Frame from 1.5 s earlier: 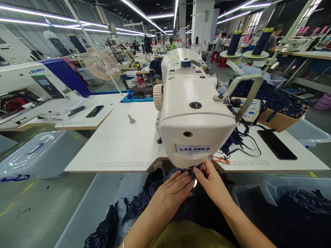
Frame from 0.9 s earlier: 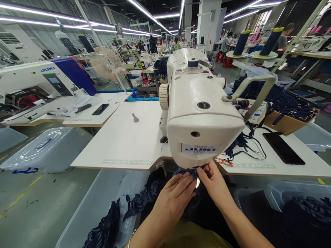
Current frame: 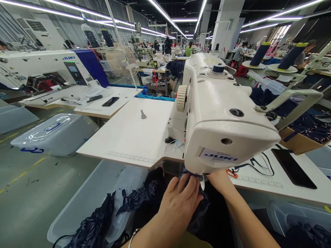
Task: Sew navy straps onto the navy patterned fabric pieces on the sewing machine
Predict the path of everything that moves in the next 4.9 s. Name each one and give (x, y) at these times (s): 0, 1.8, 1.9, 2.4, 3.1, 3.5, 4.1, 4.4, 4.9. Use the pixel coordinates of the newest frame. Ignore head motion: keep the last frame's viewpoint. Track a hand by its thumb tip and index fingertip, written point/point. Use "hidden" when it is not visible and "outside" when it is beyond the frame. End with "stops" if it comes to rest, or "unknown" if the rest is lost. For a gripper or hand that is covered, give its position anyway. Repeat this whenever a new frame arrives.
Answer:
navy patterned fabric piece: (199, 203) (201, 203) (201, 203) (203, 203) (201, 209) (202, 214) (199, 232) (197, 210) (202, 204)
left hand: (201, 193)/(200, 180) (202, 196)/(201, 181) (202, 195)/(201, 180) (203, 193)/(202, 177) (201, 193)/(197, 177) (202, 194)/(201, 178) (199, 211)/(192, 224) (188, 194)/(195, 184) (197, 191)/(201, 179)
right hand: (200, 165)/(192, 160) (200, 166)/(194, 166) (201, 166)/(194, 168) (199, 167)/(193, 165) (204, 168)/(201, 168) (207, 193)/(204, 196) (203, 198)/(198, 197) (200, 181)/(196, 178) (204, 173)/(205, 172)

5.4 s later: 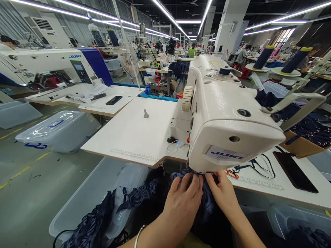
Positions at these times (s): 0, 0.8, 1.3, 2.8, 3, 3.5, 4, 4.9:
navy patterned fabric piece: (205, 200) (210, 193) (191, 190) (180, 177) (181, 176) (179, 174) (183, 177) (173, 200)
left hand: (200, 189)/(202, 177) (225, 229)/(204, 180) (179, 188)/(184, 179) (192, 191)/(199, 181) (192, 191)/(199, 180) (191, 190)/(199, 180) (183, 189)/(192, 177) (144, 196)/(137, 205)
right hand: (207, 172)/(206, 171) (236, 187)/(244, 197) (222, 184)/(220, 180) (206, 172)/(205, 181) (206, 173)/(204, 181) (206, 172)/(206, 183) (205, 173)/(204, 182) (212, 199)/(215, 202)

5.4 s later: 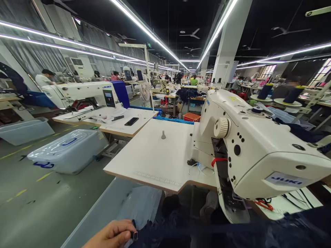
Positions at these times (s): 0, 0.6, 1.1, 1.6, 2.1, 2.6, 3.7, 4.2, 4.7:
navy patterned fabric piece: (207, 236) outside outside outside outside outside (218, 237) (218, 232) (219, 233)
navy strap: (136, 231) (158, 210) (241, 225) (244, 222) (251, 230) (251, 245) (259, 234) (277, 245) outside
left hand: (134, 230)/(131, 243) (161, 205)/(160, 199) (246, 227)/(248, 235) (242, 234)/(246, 233) (252, 239)/(248, 234) (247, 245)/outside outside outside outside/(254, 243)

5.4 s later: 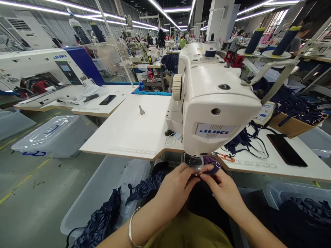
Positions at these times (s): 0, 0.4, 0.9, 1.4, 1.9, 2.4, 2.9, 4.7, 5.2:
navy patterned fabric piece: (173, 180) (180, 170) (183, 168) (181, 165) (180, 163) (179, 163) (178, 166) hidden hidden
navy strap: (214, 169) (204, 160) (201, 160) hidden hidden hidden hidden hidden hidden
navy patterned fabric piece: hidden hidden hidden hidden hidden hidden hidden outside (327, 200)
left hand: (196, 178)/(198, 177) (195, 182)/(201, 174) (194, 181)/(201, 174) (198, 175)/(198, 164) (199, 176)/(199, 162) (198, 175)/(198, 162) (200, 179)/(196, 163) unknown
right hand: (202, 175)/(199, 174) (199, 165)/(200, 158) (202, 154)/(199, 153) (200, 150)/(194, 148) (200, 150)/(194, 148) (200, 149)/(194, 150) (201, 149)/(195, 147) (320, 218)/(323, 213) outside

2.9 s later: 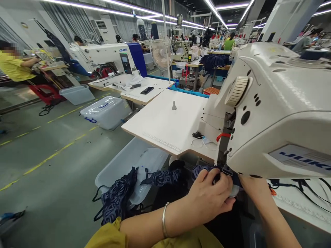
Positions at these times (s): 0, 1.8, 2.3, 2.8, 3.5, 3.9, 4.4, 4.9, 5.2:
navy patterned fabric piece: hidden outside outside (219, 202) (228, 214) (227, 211) (222, 208) (235, 214) (235, 219)
right hand: (237, 163)/(230, 159) outside outside (210, 213)/(212, 205) (217, 215)/(222, 222) (233, 216)/(239, 230) (233, 219)/(233, 215) (245, 196)/(251, 210) (239, 180)/(245, 190)

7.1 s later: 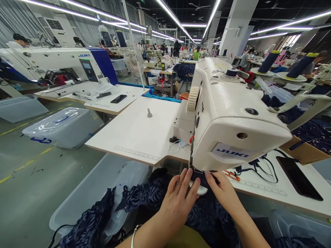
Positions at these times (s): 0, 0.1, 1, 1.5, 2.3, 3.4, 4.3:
navy patterned fabric piece: (207, 214) (207, 213) (205, 207) (209, 212) (208, 209) (209, 207) (209, 213)
navy strap: hidden hidden hidden hidden hidden (236, 152) (225, 171)
left hand: (196, 193)/(199, 180) (196, 192)/(197, 179) (175, 184)/(180, 185) (194, 198)/(206, 187) (192, 195)/(200, 182) (187, 189)/(201, 181) (197, 196)/(205, 192)
right hand: (206, 173)/(201, 173) (206, 174)/(202, 174) (226, 191)/(220, 191) (209, 174)/(209, 176) (208, 170)/(209, 175) (225, 148)/(224, 152) (215, 171)/(214, 171)

